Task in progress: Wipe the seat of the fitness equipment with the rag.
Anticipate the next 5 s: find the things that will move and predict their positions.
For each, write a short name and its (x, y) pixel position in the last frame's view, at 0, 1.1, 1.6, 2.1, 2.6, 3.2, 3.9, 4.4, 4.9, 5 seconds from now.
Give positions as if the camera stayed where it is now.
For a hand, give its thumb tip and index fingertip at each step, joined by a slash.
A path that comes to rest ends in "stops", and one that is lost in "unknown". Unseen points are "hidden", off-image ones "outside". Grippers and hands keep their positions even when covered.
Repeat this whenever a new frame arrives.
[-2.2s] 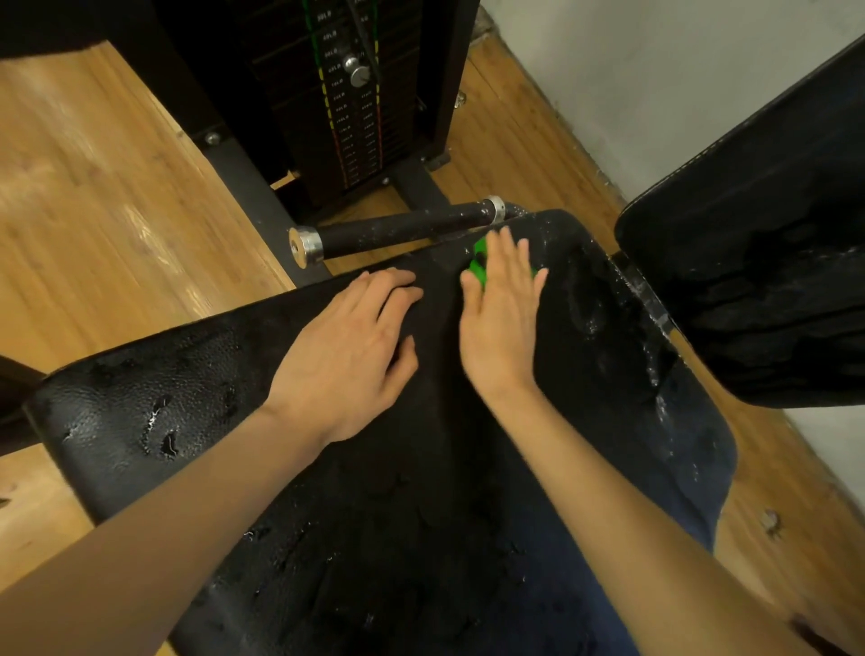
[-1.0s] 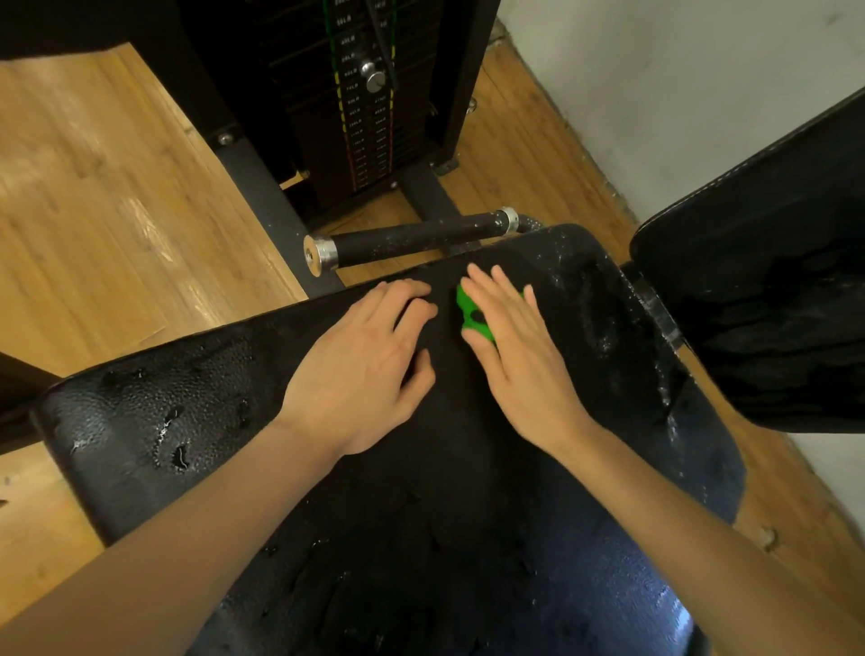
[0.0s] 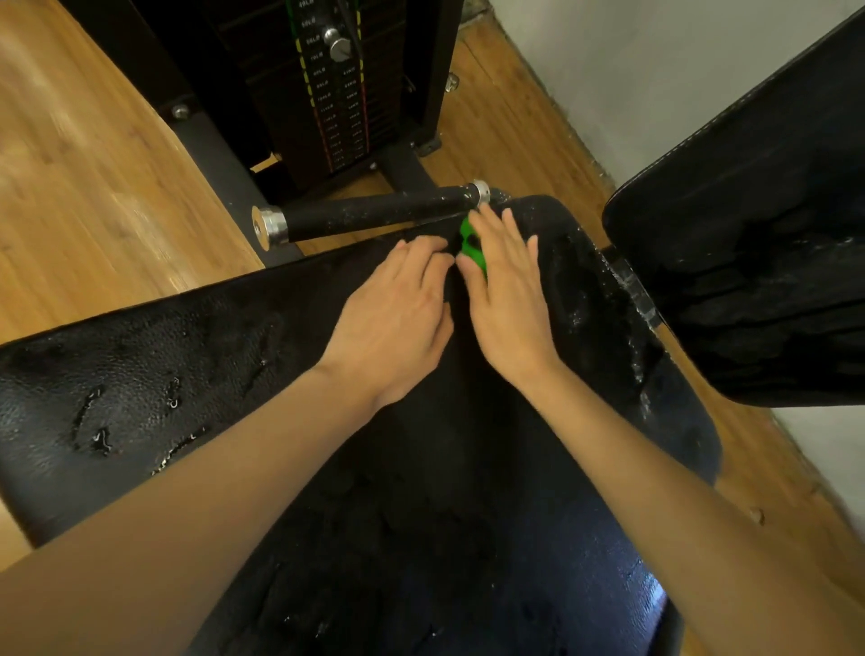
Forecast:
green and black rag: (476, 243) (499, 285) (542, 246) (543, 305) (545, 336) (562, 371) (576, 400) (597, 400) (638, 371) (623, 408)
left hand: (442, 307)/(440, 258) (442, 307)/(441, 265) (442, 307)/(446, 266) (499, 354)/(503, 303) (500, 353)/(505, 301) (504, 364)/(516, 322) (534, 412)/(550, 359) (533, 419)/(542, 370) stops
right hand: (465, 250)/(476, 202) (484, 302)/(500, 248) (530, 255)/(553, 214) (534, 311)/(551, 264) (541, 347)/(551, 299) (557, 380)/(571, 336) (570, 405)/(581, 359) (586, 407)/(603, 362) (621, 374)/(643, 344) (607, 410)/(628, 372)

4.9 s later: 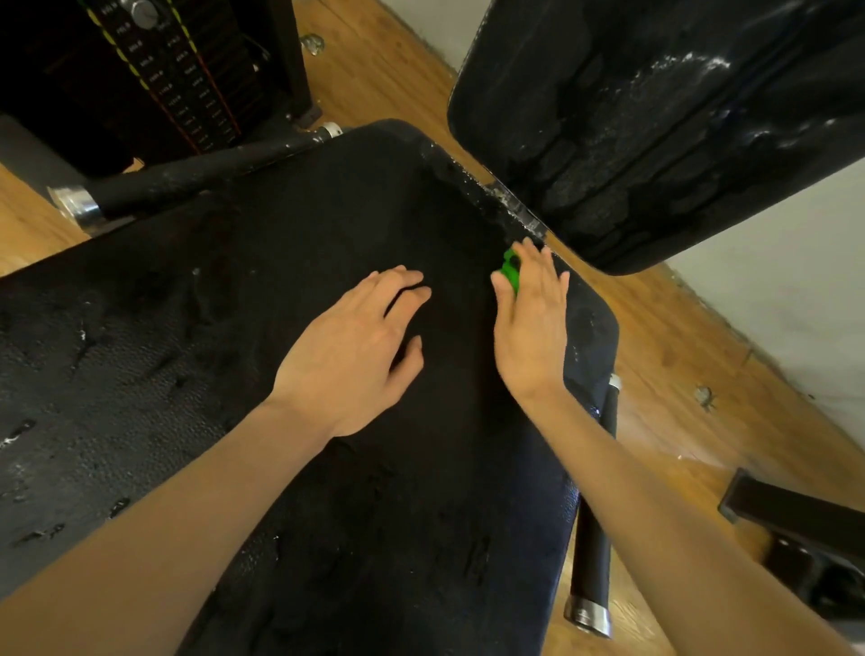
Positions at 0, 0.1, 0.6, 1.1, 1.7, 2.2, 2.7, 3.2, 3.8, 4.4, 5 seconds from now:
green and black rag: (515, 269) (505, 306) (506, 336) (544, 293) (548, 339) (541, 380) (580, 335) (607, 357) (597, 305) (579, 293) (557, 285)
left hand: (415, 340)/(420, 290) (415, 341)/(419, 291) (414, 342)/(418, 292) (412, 340)/(418, 294) (480, 377)/(489, 328) (481, 378)/(490, 331) stops
right hand: (497, 275)/(516, 243) (489, 311)/(503, 272) (493, 342)/(503, 293) (522, 295)/(539, 264) (532, 340)/(548, 305) (532, 390)/(540, 344) (565, 340)/(576, 303) (590, 356)/(607, 320) (587, 306)/(604, 276) (575, 308)/(585, 275) (550, 304)/(570, 267)

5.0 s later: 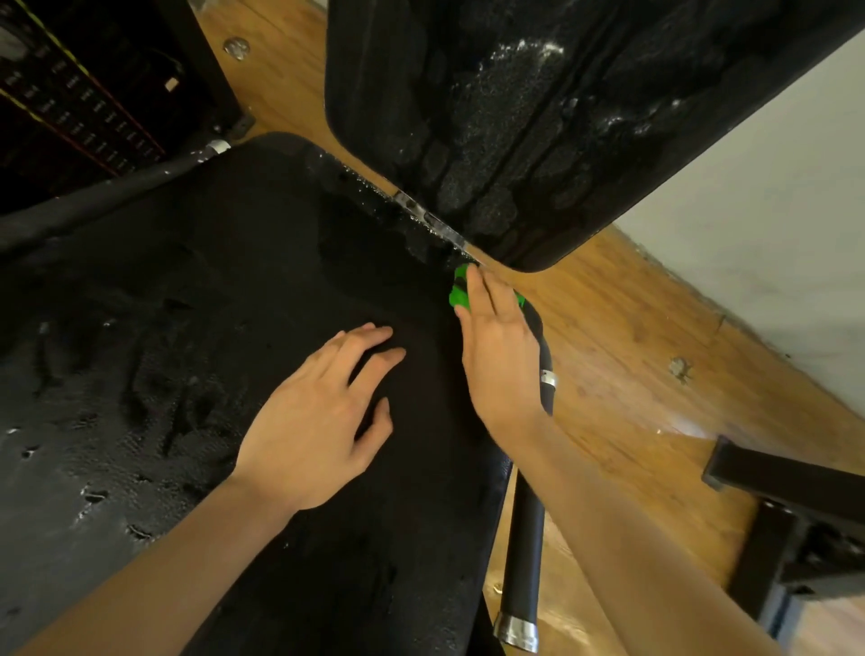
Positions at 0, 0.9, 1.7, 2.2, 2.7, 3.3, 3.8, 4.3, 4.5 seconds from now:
green and black rag: (468, 289) (463, 273) (422, 247) (387, 221) (388, 245) (364, 205) (333, 185) (315, 171) (297, 164)
left hand: (385, 401)/(395, 353) (358, 342)/(365, 302) (331, 313)/(337, 275) (330, 312)/(340, 265) (303, 273)/(306, 234) (303, 268)/(304, 231) (300, 268)/(305, 232) (301, 271)/(293, 228) (302, 271)/(296, 230)
right hand: (462, 310)/(479, 269) (461, 302)/(468, 260) (419, 269)/(428, 228) (389, 233)/(397, 202) (382, 267)/(391, 229) (364, 223)/(375, 190) (331, 203)/(339, 168) (313, 202)/(317, 158) (302, 188)/(301, 140)

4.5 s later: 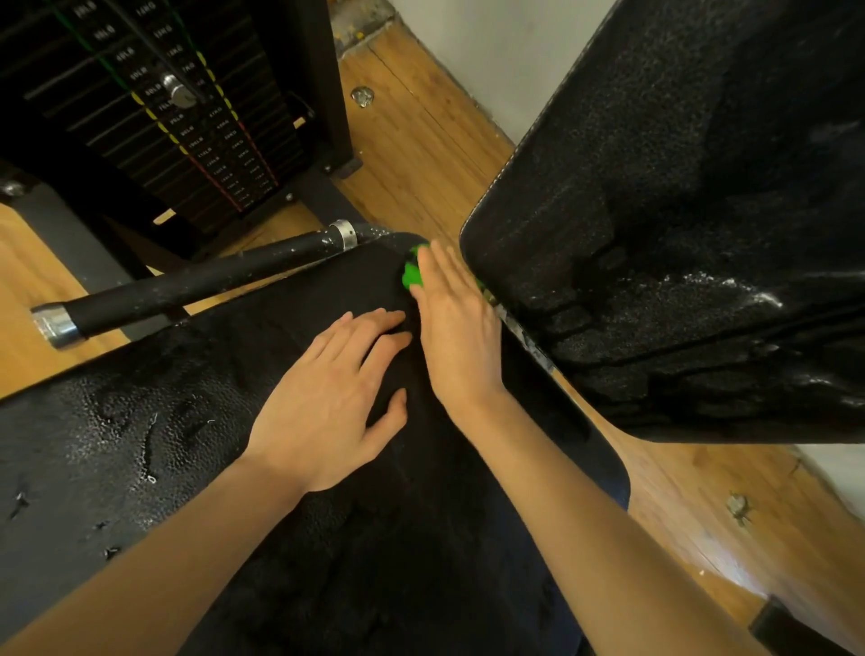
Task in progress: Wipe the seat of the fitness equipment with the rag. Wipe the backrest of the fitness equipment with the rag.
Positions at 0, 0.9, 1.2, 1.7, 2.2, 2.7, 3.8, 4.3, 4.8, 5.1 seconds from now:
green and black rag: (419, 272) (408, 273) (398, 247) (420, 305) (433, 329) (464, 374) hidden hidden hidden hidden
left hand: (404, 393)/(403, 340) (404, 392)/(407, 344) (404, 391)/(407, 342) (403, 389)/(404, 343) (353, 404)/(346, 359) (374, 463)/(384, 390) unknown
right hand: (418, 296)/(429, 250) (411, 315)/(403, 261) (403, 281)/(398, 236) (414, 313)/(413, 264) (412, 354)/(416, 300) (454, 418)/(440, 355) unknown

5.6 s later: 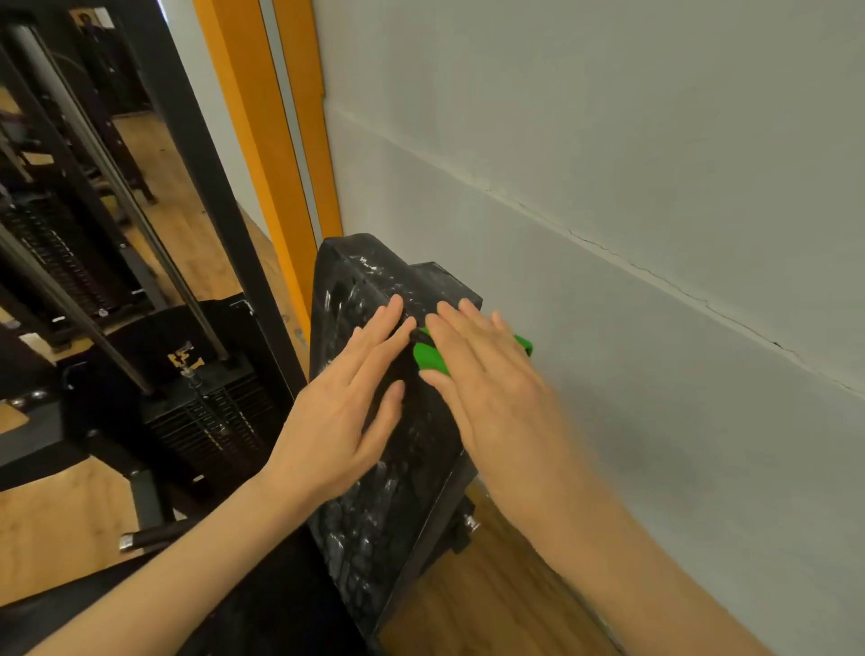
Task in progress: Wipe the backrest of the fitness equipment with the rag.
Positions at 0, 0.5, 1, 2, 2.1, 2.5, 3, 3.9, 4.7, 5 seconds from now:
green and black rag: (446, 352) (462, 371) (429, 331) (462, 363) (435, 334) (431, 331) (389, 287) (399, 292) (371, 265) (381, 281)
left hand: (404, 379)/(411, 315) (398, 379)/(405, 319) (402, 376)/(399, 314) (405, 380)/(399, 311) (399, 376)/(398, 309) (367, 321)/(350, 267) (362, 318)/(352, 271) (347, 316)/(336, 266) stops
right hand: (430, 383)/(434, 319) (458, 405)/(456, 341) (422, 347)/(428, 298) (451, 379)/(447, 326) (420, 340)/(428, 298) (420, 349)/(418, 305) (387, 314)/(392, 259) (389, 308)/(407, 271) (347, 278)/(372, 258) (359, 294)/(385, 270)

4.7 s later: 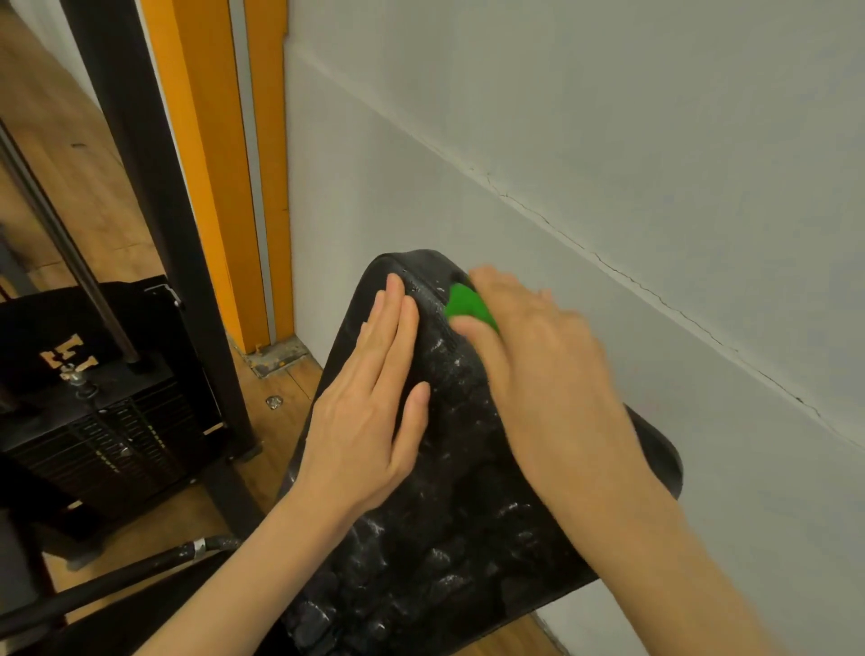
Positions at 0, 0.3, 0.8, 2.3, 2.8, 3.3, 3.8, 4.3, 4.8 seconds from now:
green and black rag: (473, 306) (502, 337) (415, 250) (434, 308) (395, 343) (384, 281) (403, 353) (389, 289) (398, 311)
left hand: (426, 370)/(403, 296) (423, 370)/(402, 298) (419, 373)/(399, 302) (384, 417)/(356, 345) (377, 425)/(359, 350) (382, 424)/(361, 353) (381, 423)/(360, 352) (382, 429)/(357, 352) (388, 443)/(364, 366)
right hand: (445, 325)/(465, 293) (481, 357)/(493, 315) (395, 258)/(405, 248) (413, 336)/(426, 258) (391, 380)/(361, 322) (373, 313)/(359, 253) (397, 382)/(376, 324) (370, 307)/(374, 245) (364, 326)/(396, 248)

